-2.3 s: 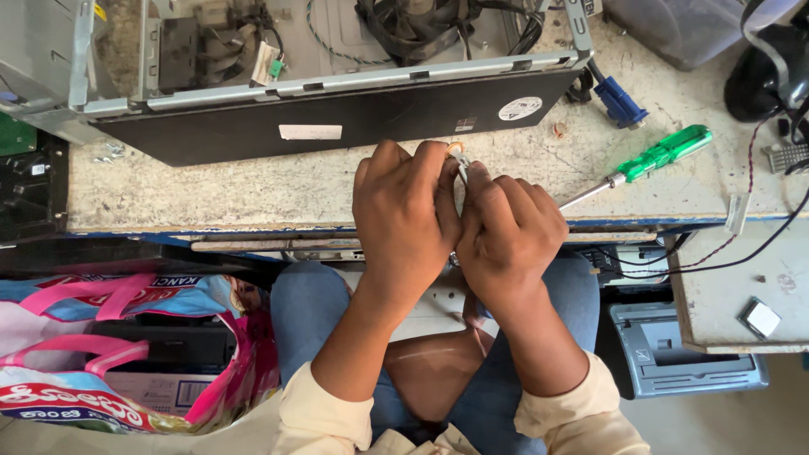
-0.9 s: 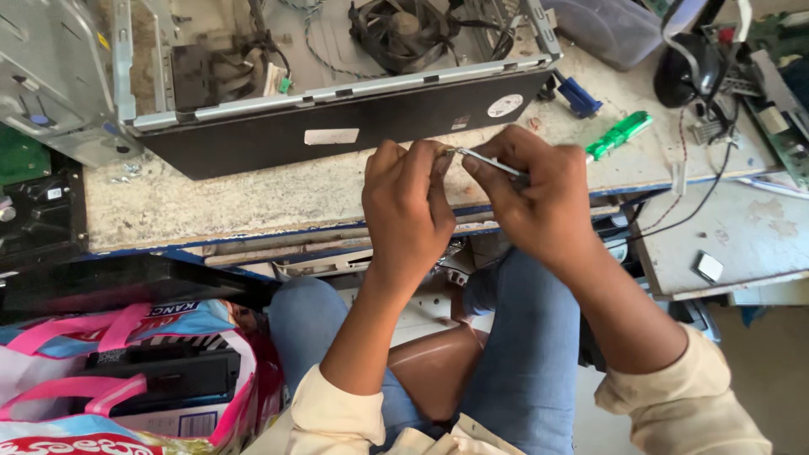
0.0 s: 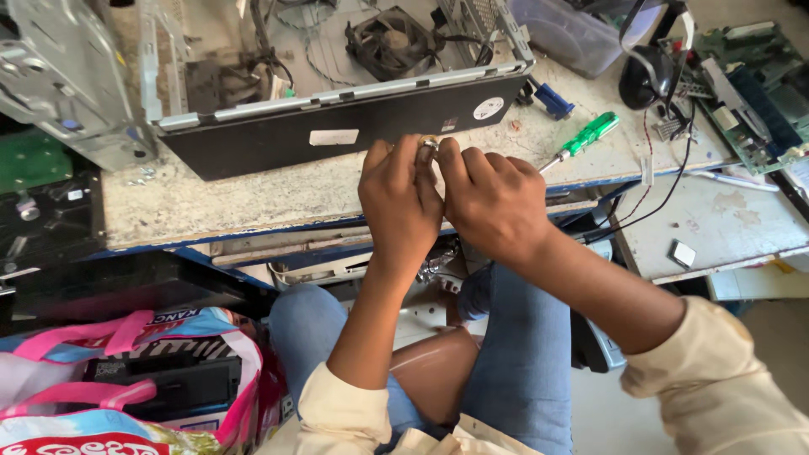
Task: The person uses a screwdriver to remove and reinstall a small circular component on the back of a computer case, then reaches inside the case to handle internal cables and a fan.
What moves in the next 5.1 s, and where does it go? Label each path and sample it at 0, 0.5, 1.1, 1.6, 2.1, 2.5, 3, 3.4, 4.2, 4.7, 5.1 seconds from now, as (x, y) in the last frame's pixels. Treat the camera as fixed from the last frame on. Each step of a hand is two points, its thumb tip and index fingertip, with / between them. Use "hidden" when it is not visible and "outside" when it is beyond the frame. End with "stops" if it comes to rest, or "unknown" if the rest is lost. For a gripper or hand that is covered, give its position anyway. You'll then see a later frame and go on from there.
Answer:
left hand: (423, 154)/(425, 149) (418, 162)/(423, 158) (416, 152)/(421, 151) (413, 160)/(423, 138) (422, 158)/(428, 149) (419, 159)/(428, 151) (419, 156)/(423, 138) (419, 160)/(421, 148) (416, 170)/(423, 150) (418, 170)/(425, 157) (430, 168)/(428, 150)
right hand: (453, 179)/(447, 140) (463, 167)/(446, 145) (453, 156)/(443, 142) (443, 155)/(449, 146) (439, 167)/(449, 172) (444, 159)/(455, 160) (443, 149)/(445, 140) (433, 167)/(435, 145) (449, 158)/(449, 154) (448, 151)/(454, 151) (453, 178)/(458, 165)

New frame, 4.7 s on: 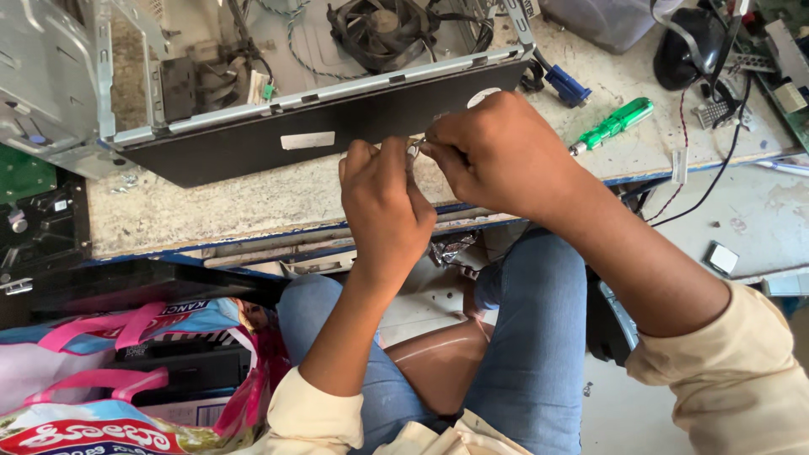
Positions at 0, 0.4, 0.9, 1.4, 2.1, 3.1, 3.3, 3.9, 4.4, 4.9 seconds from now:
small round metal component with yellowish rim: (413, 148) (410, 148) (405, 149) (401, 140) (405, 143) (414, 129) (414, 128) (408, 127) (416, 126) (422, 128)
perforated metal slot cover strip: (422, 145) (420, 147) (418, 148) (412, 139) (457, 158) (463, 152) (456, 152) (458, 149) (453, 144) (463, 142)
left hand: (406, 170)/(411, 157) (418, 169)/(412, 151) (399, 173)/(406, 154) (394, 174)/(402, 141) (400, 160)/(412, 144) (405, 139)/(416, 117) (405, 132)/(413, 111) (408, 139)/(411, 113) (415, 137)/(415, 112) (421, 134)/(421, 114)
right hand: (435, 152)/(442, 151) (444, 179)/(448, 165) (424, 158)/(437, 156) (418, 149)/(426, 149) (423, 145)/(429, 153) (436, 139)/(441, 154) (431, 144)/(440, 153) (434, 133)/(452, 123) (635, 155)/(576, 161) (520, 134)/(515, 145)

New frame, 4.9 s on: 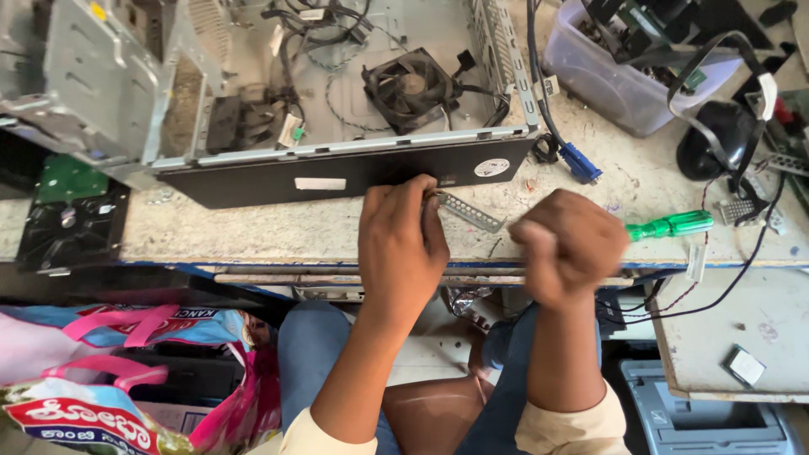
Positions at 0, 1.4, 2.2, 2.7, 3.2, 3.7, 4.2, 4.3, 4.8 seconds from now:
small round metal component with yellowish rim: (432, 195) (448, 202) (448, 197) (444, 200) (435, 211) (438, 202) (441, 190) (441, 192) (443, 200)
perforated metal slot cover strip: (470, 212) (486, 188) (489, 215) (486, 210) (474, 205) (472, 193) (488, 195) (489, 196) (482, 215)
left hand: (431, 199)/(432, 182) (450, 206)/(456, 184) (439, 195)/(452, 173) (456, 217)/(455, 186) (462, 222)/(454, 202) (449, 206)/(452, 192) (437, 186)/(450, 177) stops
right hand: (523, 218)/(520, 225) (488, 194)/(498, 190) (470, 222)/(480, 209) (467, 220)/(472, 208) (470, 212)/(473, 198) (470, 202)/(475, 187) (472, 200)/(479, 193) (474, 197)/(485, 193) (459, 219)/(474, 201)

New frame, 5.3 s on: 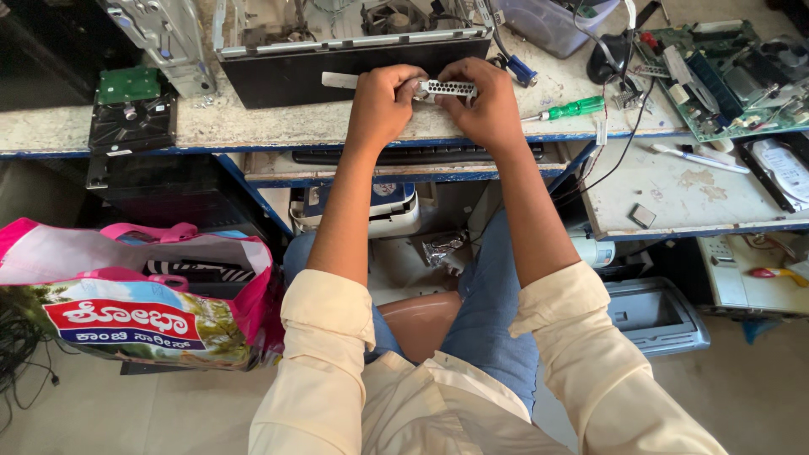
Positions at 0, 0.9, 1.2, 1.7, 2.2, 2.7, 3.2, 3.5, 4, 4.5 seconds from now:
perforated metal slot cover strip: (449, 88) (437, 90) (445, 98) (450, 92) (451, 97) (448, 95) (444, 90) (446, 98) (442, 83) (432, 95)
right hand: (439, 99)/(447, 80) (437, 92)/(442, 90) (429, 115)/(446, 75) (442, 94)/(445, 93) (434, 102)/(442, 90) (438, 95)/(444, 74) (438, 98)/(446, 74) (432, 112)/(442, 77) (437, 89)/(449, 100) (427, 105)/(441, 93)

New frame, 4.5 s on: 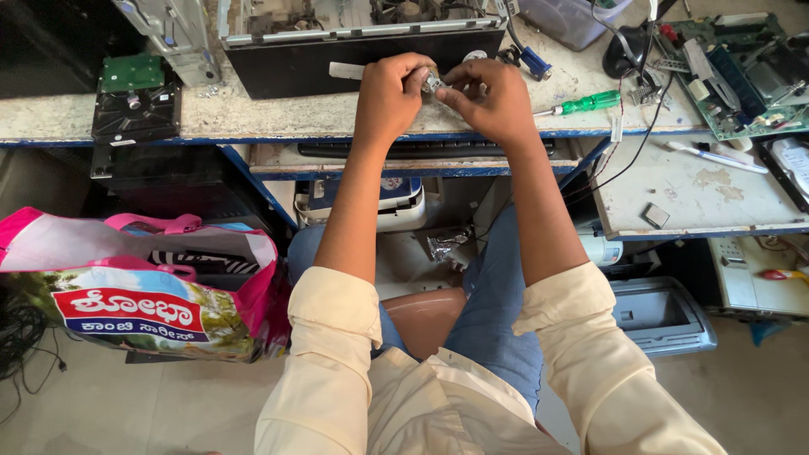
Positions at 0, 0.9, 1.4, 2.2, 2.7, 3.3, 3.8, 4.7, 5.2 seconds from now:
small round metal component with yellowish rim: (430, 80) (430, 80) (430, 88) (426, 82) (434, 99) hidden hidden hidden (422, 114)
perforated metal slot cover strip: (442, 86) (457, 87) (454, 73) (444, 85) (448, 92) (433, 95) hidden hidden (428, 106)
left hand: (427, 69)/(432, 66) (428, 73)/(434, 70) (434, 81)/(440, 75) (423, 81)/(432, 68) (426, 101)/(437, 79) (430, 121)/(426, 101) (415, 133)/(422, 114) (423, 140)/(419, 125) (413, 129)/(421, 116)
right hand: (437, 96)/(452, 83) (444, 94)/(451, 80) (459, 72)/(458, 69) (446, 90)/(445, 81) (451, 93)/(448, 85) (448, 96)/(445, 89) (432, 116)/(428, 95) (419, 125)/(422, 114) (439, 103)/(434, 95)

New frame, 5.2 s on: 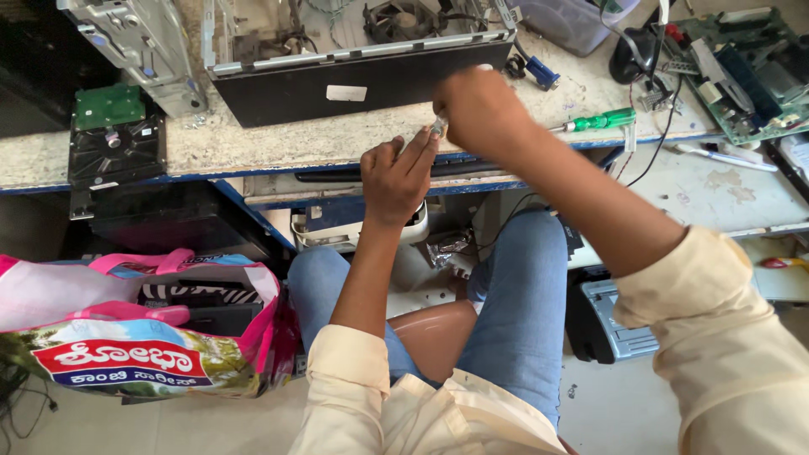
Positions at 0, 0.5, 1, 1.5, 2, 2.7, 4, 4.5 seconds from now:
perforated metal slot cover strip: (440, 124) (438, 125) (444, 118) (445, 122) (445, 126) hidden (463, 127) (486, 120)
right hand: (452, 120)/(446, 111) (449, 123)/(445, 119) (453, 115)/(442, 110) (436, 124)/(440, 115) (454, 123)/(451, 118) (443, 138)/(442, 128) (481, 127)/(464, 110) (469, 119)/(473, 106)

